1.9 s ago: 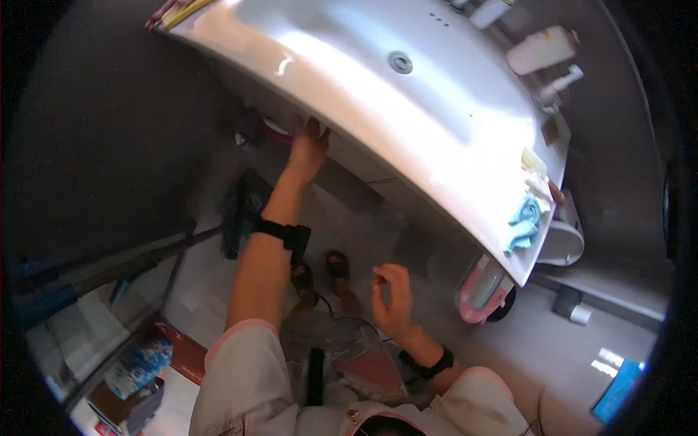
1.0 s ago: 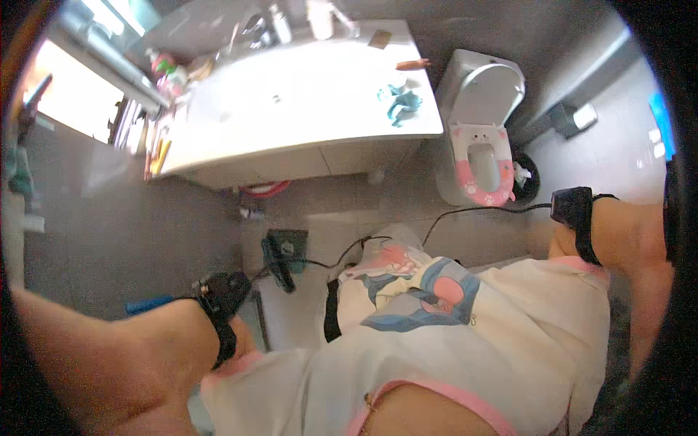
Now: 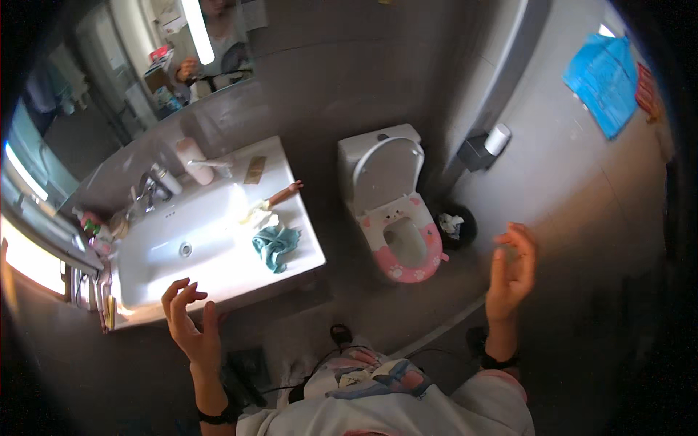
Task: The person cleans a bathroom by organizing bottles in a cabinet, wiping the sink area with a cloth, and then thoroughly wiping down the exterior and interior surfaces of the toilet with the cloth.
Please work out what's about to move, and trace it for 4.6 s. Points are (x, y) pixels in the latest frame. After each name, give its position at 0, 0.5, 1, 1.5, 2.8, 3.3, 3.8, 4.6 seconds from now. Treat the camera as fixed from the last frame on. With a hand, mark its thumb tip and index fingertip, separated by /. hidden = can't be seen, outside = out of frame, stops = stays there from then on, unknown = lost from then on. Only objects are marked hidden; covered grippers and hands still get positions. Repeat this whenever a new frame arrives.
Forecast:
left hand: (212, 304)/(195, 287) (306, 311)/(313, 298) (379, 391)/(395, 382) (408, 425)/(423, 413) (293, 380)/(297, 366) (363, 334)/(370, 315) (303, 271)/(283, 253) (273, 263)/(268, 254)
right hand: (501, 250)/(510, 230) (489, 394)/(498, 386) unknown

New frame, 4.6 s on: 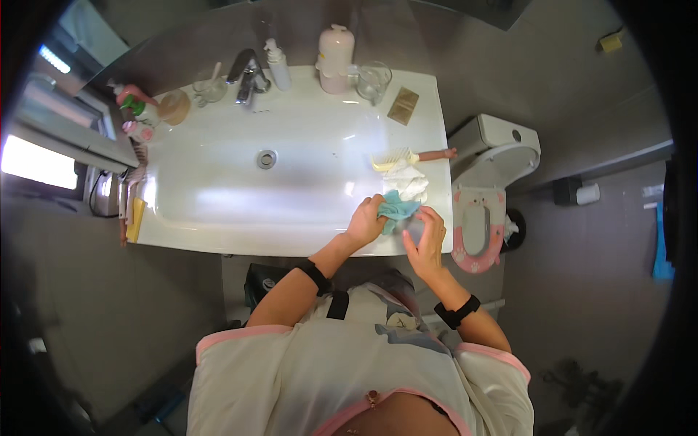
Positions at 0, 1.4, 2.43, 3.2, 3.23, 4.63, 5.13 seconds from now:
teal cleaning cloth: (397, 209) (319, 281) (238, 156) (274, 125) (274, 126) (274, 132) (342, 159)
left hand: (385, 219)/(383, 206) (290, 283)/(299, 262) (231, 155)/(236, 152) (265, 115)/(270, 114) (265, 116)/(270, 114) (267, 118)/(274, 120) (265, 148)/(266, 156)
right hand: (412, 230)/(422, 212) (468, 224)/(474, 210) (296, 117)/(295, 101) (272, 47)/(267, 55) (274, 51)/(269, 58) (324, 172)/(324, 168) (346, 161)/(344, 147)

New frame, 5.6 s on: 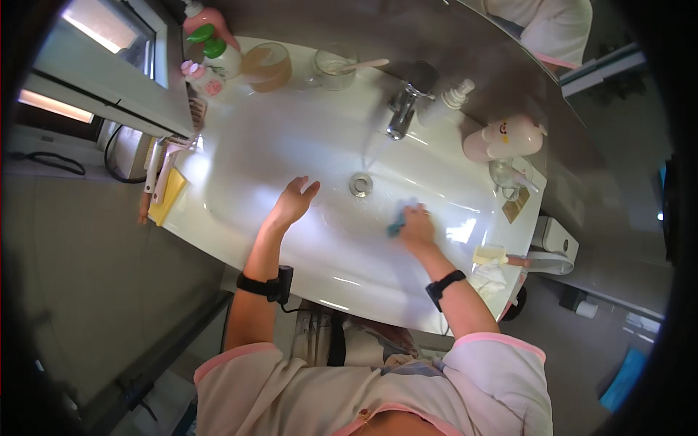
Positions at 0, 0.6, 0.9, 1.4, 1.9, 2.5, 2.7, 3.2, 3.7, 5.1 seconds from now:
teal cleaning cloth: (399, 222) (353, 210) (334, 157) (330, 213) (330, 213) (301, 222) (296, 242) (242, 250) (351, 235) (412, 260)
left hand: (317, 184)/(303, 179) (273, 235)/(262, 218) (298, 249)/(289, 232) (286, 247)/(277, 231) (287, 246)/(278, 232) (282, 244)/(272, 230) (276, 245)/(264, 228) (244, 256)/(231, 232) (321, 291)/(318, 266) (363, 246)/(367, 243)
right hand: (406, 220)/(407, 207) (355, 225)/(343, 216) (321, 184)/(305, 163) (386, 178)/(376, 145) (366, 210)/(355, 188) (321, 226)/(306, 223) (317, 245)/(300, 240) (274, 252)/(257, 257) (367, 228)/(358, 217) (437, 232)/(415, 240)

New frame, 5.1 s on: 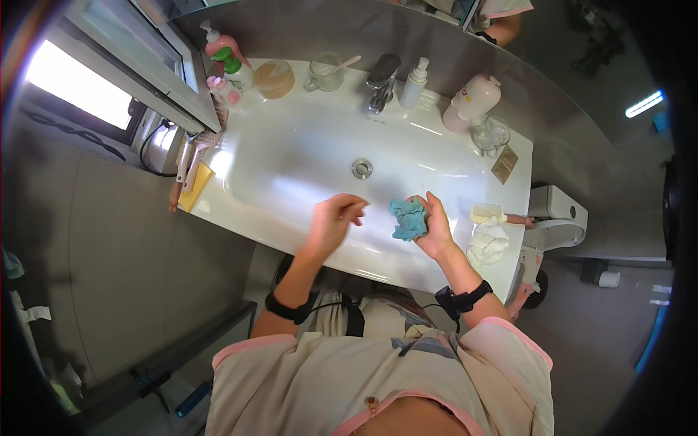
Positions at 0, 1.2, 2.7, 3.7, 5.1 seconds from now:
teal cleaning cloth: (408, 218) (456, 265) (500, 249) stops
left hand: (361, 205)/(365, 204) (415, 283)/(426, 270) (428, 265)/(425, 264) (477, 275)/(475, 273) (574, 312)/(574, 311)
right hand: (428, 191)/(409, 202) (451, 257)/(455, 262) (475, 288)/(489, 273) (494, 315)/(498, 316) (569, 321)/(572, 322)

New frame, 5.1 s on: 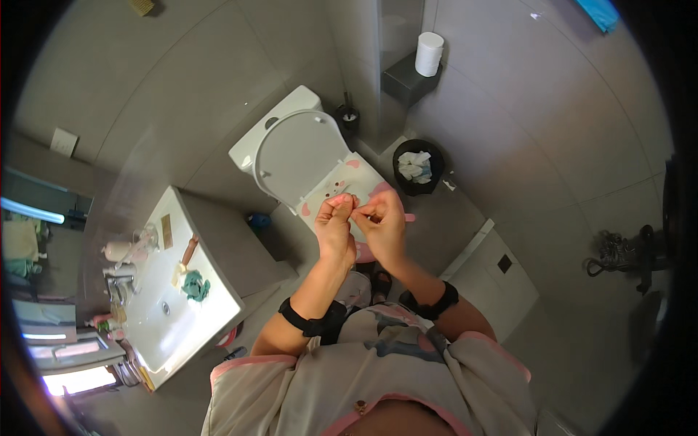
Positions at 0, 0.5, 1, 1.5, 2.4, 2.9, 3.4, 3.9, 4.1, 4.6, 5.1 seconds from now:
left hand: (345, 197)/(345, 196) (373, 173)/(364, 170) (379, 180)/(377, 179) (398, 192)/(396, 190) (410, 187)/(406, 186) (436, 148)/(433, 140) (431, 151)/(429, 151) (436, 156)/(436, 153) (433, 155)/(421, 150) (412, 162)/(405, 163) (397, 163)/(407, 160)
right hand: (356, 212)/(368, 203) (439, 141)/(449, 134) (437, 144)/(442, 130) (443, 155)/(440, 140) (443, 129)/(439, 133) (453, 116)/(442, 121) (455, 138)/(451, 130) (440, 145)/(440, 143) (442, 146)/(442, 144) (438, 158)/(436, 150) (430, 171)/(431, 166)

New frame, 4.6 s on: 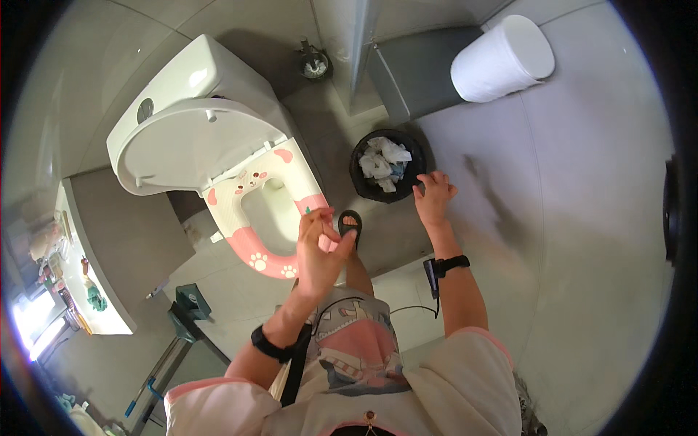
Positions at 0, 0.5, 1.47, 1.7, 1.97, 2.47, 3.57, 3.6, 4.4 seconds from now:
left hand: (350, 233)/(336, 233) (342, 189)/(363, 184) (350, 202)/(354, 201) (351, 212)/(354, 206) (346, 209)/(357, 205) (338, 205)/(362, 199) (106, 283)/(101, 284) (102, 286)/(98, 288) (114, 300)/(111, 299)
right hand: (415, 187)/(418, 178) (402, 179)/(407, 171) (395, 190)/(405, 177) (399, 191)/(411, 177) (395, 191)/(409, 175) (410, 207)/(417, 194) (312, 242)/(310, 222) (306, 243)/(305, 224) (280, 257)/(278, 242)

